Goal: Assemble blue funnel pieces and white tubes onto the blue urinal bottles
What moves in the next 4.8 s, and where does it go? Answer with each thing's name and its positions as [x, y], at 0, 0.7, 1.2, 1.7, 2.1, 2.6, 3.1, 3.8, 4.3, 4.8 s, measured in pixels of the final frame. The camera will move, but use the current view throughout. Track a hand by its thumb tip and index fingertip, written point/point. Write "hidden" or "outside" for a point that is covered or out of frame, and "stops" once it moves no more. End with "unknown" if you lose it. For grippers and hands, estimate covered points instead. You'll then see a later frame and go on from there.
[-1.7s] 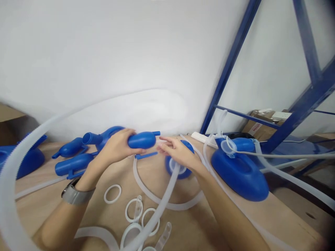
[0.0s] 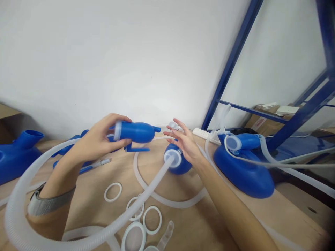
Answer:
blue funnel piece with handle: [136, 132] [142, 132] [153, 134] [153, 138] [156, 139] [156, 140] [153, 141] [149, 142] [157, 140] [154, 145]
long white corrugated tube: [15, 209] [16, 202] [29, 201] [21, 200] [24, 204] [16, 203] [18, 199] [21, 183] [46, 195] [42, 192]
left hand: [132, 139]/[130, 123] [138, 139]/[137, 127] [145, 143]/[151, 134] [137, 145]/[148, 147] [157, 151]/[151, 131] [166, 146]/[149, 138] unknown
right hand: [172, 130]/[173, 120] [176, 129]/[181, 127] [185, 125]/[189, 120] [194, 124]/[191, 124] [187, 125]/[187, 125] [181, 128]/[182, 127] [178, 129]/[178, 128] [177, 131]/[176, 146] [178, 126]/[184, 144] [179, 130]/[185, 147]

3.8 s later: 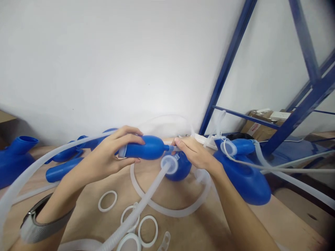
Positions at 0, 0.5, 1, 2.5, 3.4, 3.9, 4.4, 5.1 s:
blue funnel piece with handle: [146, 148] [154, 146] [151, 151] [159, 164] [134, 141] [135, 147] [129, 147] [126, 140]
long white corrugated tube: [13, 192] [38, 204] [34, 201] [19, 203] [3, 205] outside outside outside
left hand: [143, 158]/[145, 145] [146, 150]/[157, 146] [147, 158]/[154, 140] [165, 167]/[166, 156] [140, 153]/[136, 127] [140, 160]/[136, 132] [135, 162]/[134, 134] [131, 152]/[128, 128]
right hand: [173, 137]/[172, 152] [175, 132]/[181, 149] [176, 136]/[182, 153] [180, 140]/[182, 156] [183, 129]/[178, 133] [176, 140]/[171, 135] [170, 145]/[168, 144] [173, 137]/[172, 131]

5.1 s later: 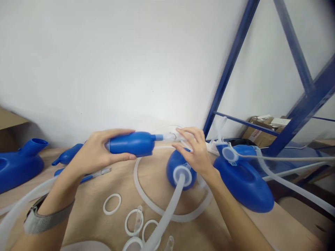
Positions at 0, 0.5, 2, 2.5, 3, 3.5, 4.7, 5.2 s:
blue funnel piece with handle: [132, 144] [137, 144] [142, 148] [144, 149] [138, 142] [139, 144] [144, 147] [145, 148]
long white corrugated tube: [18, 209] [22, 203] [29, 198] [29, 194] [29, 196] [32, 191] [31, 192] [31, 196]
left hand: [137, 156]/[134, 132] [141, 155]/[137, 133] [148, 158]/[144, 137] [150, 158]/[146, 137] [143, 152]/[138, 132] [145, 153]/[140, 133] [149, 156]/[145, 138] [150, 155]/[146, 139]
right hand: [176, 142]/[174, 136] [178, 136]/[176, 137] [175, 135]/[171, 135] [173, 133]/[169, 136] [171, 136]/[167, 139] [171, 139]/[164, 142] [168, 142]/[164, 147] [167, 143]/[164, 148]

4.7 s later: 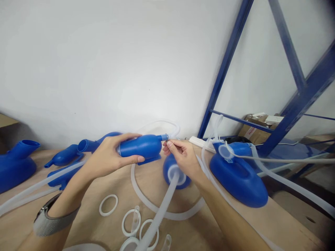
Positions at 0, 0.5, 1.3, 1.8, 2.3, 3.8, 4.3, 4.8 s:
blue funnel piece with handle: [141, 147] [142, 148] [145, 144] [140, 141] [144, 145] [175, 133] stops
long white corrugated tube: [18, 199] [18, 203] [20, 190] [21, 171] [15, 194] [117, 191] [117, 191] [75, 170]
blue urinal bottle with white cap: [176, 172] [176, 172] [176, 172] [178, 167] [162, 169] [179, 150] [173, 155] [168, 156]
left hand: [145, 156]/[141, 137] [147, 155]/[143, 139] [147, 154]/[146, 132] [139, 148]/[134, 128] [144, 150]/[139, 138] [124, 186]/[135, 164] unknown
right hand: [165, 141]/[161, 146] [164, 142]/[161, 148] [167, 143]/[164, 151] [173, 145]/[181, 156] [163, 158]/[160, 151] [185, 140]/[183, 143] [177, 144]/[176, 140] unknown

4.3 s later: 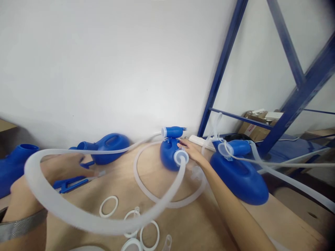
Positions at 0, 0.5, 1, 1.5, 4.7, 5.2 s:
long white corrugated tube: [58, 206] [74, 173] [170, 169] stops
blue urinal bottle with white cap: [172, 154] [167, 156] [160, 159] [156, 153] hidden [190, 146]

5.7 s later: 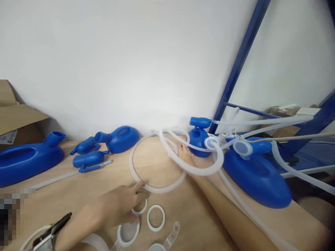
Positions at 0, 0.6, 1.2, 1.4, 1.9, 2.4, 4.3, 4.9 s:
blue urinal bottle: [121, 139] [121, 139] [121, 139] [121, 139] [119, 140] [152, 161] [157, 165] [159, 165]
white plastic ring: [139, 204] [134, 195] [95, 133] [100, 134] [97, 133] [126, 139] [128, 151] [129, 152]
right hand: [172, 150]/[176, 144] [176, 151]/[178, 152] [178, 151]/[179, 151] [178, 150]/[179, 152] [177, 151]/[179, 149] [179, 148]/[174, 139] [160, 157]/[156, 145] [161, 159]/[157, 148]

